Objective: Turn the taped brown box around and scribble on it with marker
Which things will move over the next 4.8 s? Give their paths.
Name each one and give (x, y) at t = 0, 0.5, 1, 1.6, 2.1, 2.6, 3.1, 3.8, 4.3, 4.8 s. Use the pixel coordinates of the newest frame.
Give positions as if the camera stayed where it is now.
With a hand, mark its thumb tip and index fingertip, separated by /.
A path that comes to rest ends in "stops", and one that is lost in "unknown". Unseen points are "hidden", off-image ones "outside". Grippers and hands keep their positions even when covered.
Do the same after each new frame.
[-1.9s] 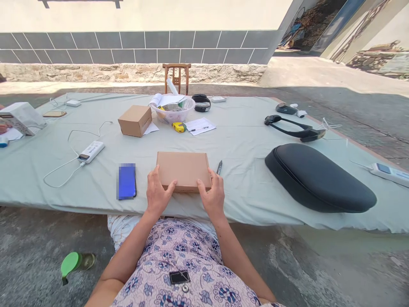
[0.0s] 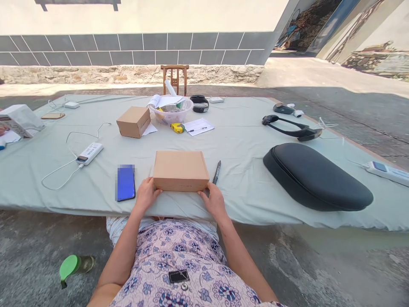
taped brown cardboard box: (181, 171) (183, 170) (182, 170) (177, 164) (172, 162) (185, 159) (189, 160) (172, 163) (173, 161) (168, 157)
left hand: (159, 189)/(158, 184) (176, 186)/(151, 166) (175, 185)/(151, 165) (156, 177)/(150, 166) (164, 180)/(166, 170) (177, 183)/(182, 174) (179, 186)/(184, 178) (159, 178)/(155, 174) (165, 178)/(145, 164) unknown
right hand: (200, 190)/(203, 190) (191, 186)/(211, 170) (191, 185)/(209, 168) (196, 190)/(201, 173) (187, 198)/(185, 187) (197, 182)/(221, 161) (195, 180)/(215, 161) (199, 178)/(194, 177) (196, 186)/(194, 184) (184, 188)/(183, 179)

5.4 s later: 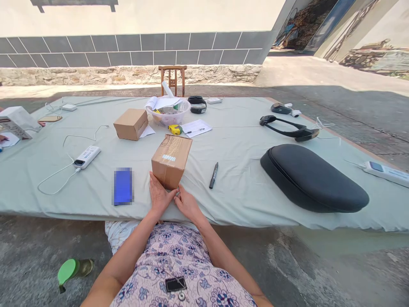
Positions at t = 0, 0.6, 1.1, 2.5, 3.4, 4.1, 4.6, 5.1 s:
taped brown cardboard box: (171, 160) (173, 165) (180, 169) (176, 165) (178, 164) (181, 169) stops
left hand: (176, 189)/(149, 171) (160, 188)/(160, 172) (173, 182)/(172, 174) (157, 176)/(153, 171) (157, 179)/(152, 172) (171, 181)/(153, 170) (164, 181)/(152, 170) unknown
right hand: (176, 197)/(174, 185) (201, 183)/(206, 174) (183, 183)/(203, 167) (196, 179)/(197, 172) (198, 184)/(203, 176) (196, 182)/(207, 172) (204, 185)/(206, 176) (187, 194)/(188, 185)

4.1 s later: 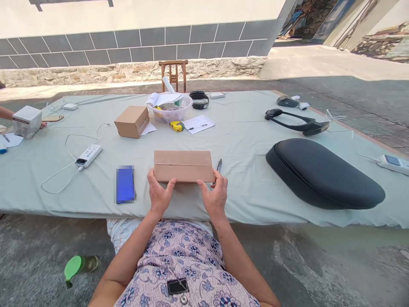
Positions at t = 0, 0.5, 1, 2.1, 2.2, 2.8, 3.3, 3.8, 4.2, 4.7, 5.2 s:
right hand: (199, 179)/(211, 169) (207, 182)/(210, 173) (190, 191)/(191, 182) (188, 170)/(203, 156) (196, 170)/(204, 160) (194, 179)/(199, 167) (192, 185)/(198, 169) (189, 180)/(198, 170) (196, 170)/(208, 153) (195, 168)/(205, 158) (195, 166)/(203, 159)

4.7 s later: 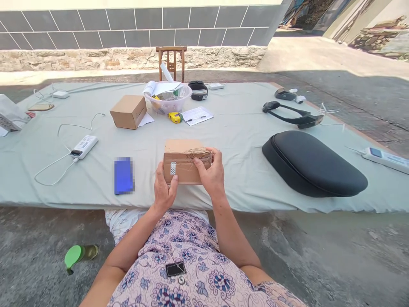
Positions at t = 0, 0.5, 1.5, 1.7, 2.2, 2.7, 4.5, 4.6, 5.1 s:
taped brown cardboard box: (187, 162) (183, 160) (174, 153) (176, 153) (180, 153) (178, 152) (185, 150) stops
black marker pen: hidden hidden (212, 158) (208, 162) (209, 182) (219, 174) (220, 163) stops
smartphone with blue screen: (123, 176) (123, 176) (123, 176) (123, 176) (123, 176) (123, 176) (133, 178) (133, 179) (166, 182)
left hand: (174, 176)/(161, 160) (172, 176)/(159, 161) (163, 171)/(155, 160) (165, 172)/(156, 160) (167, 173)/(161, 166) (167, 173)/(161, 167) (123, 175)/(126, 172) (124, 176)/(127, 173) (152, 178)/(152, 173)
right hand: (195, 158)/(205, 149) (195, 157)/(202, 150) (210, 167)/(207, 163) (211, 167)/(207, 163) (207, 182)/(206, 177) (215, 173)/(213, 174) (217, 173)/(219, 167) (215, 176)/(215, 171) (178, 219)/(173, 195)

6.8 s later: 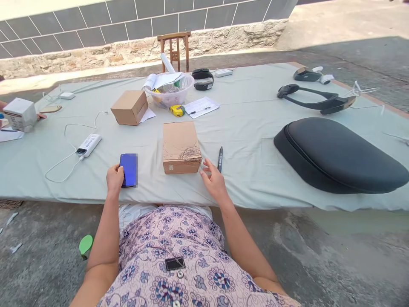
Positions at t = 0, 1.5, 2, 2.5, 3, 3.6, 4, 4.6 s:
taped brown cardboard box: (181, 148) (175, 145) (172, 151) (172, 154) (177, 158) (176, 147) stops
left hand: (123, 167)/(122, 165) (180, 167)/(166, 149) (173, 171)/(164, 153) (159, 159)/(154, 149) (160, 156)/(151, 145) (161, 155)/(153, 146) (179, 162)/(149, 148) (174, 162)/(152, 148)
right hand: (201, 172)/(204, 159) (177, 157)/(192, 139) unknown

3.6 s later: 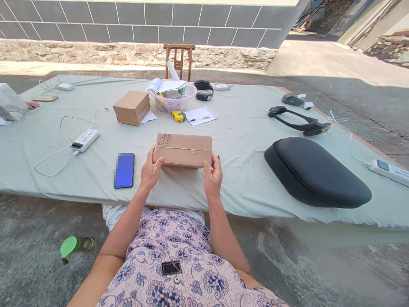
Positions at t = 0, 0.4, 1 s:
left hand: (163, 156)/(154, 146) (180, 166)/(151, 149) (174, 165)/(154, 149)
right hand: (206, 161)/(209, 152) (188, 164)/(210, 154) (202, 162)/(208, 155)

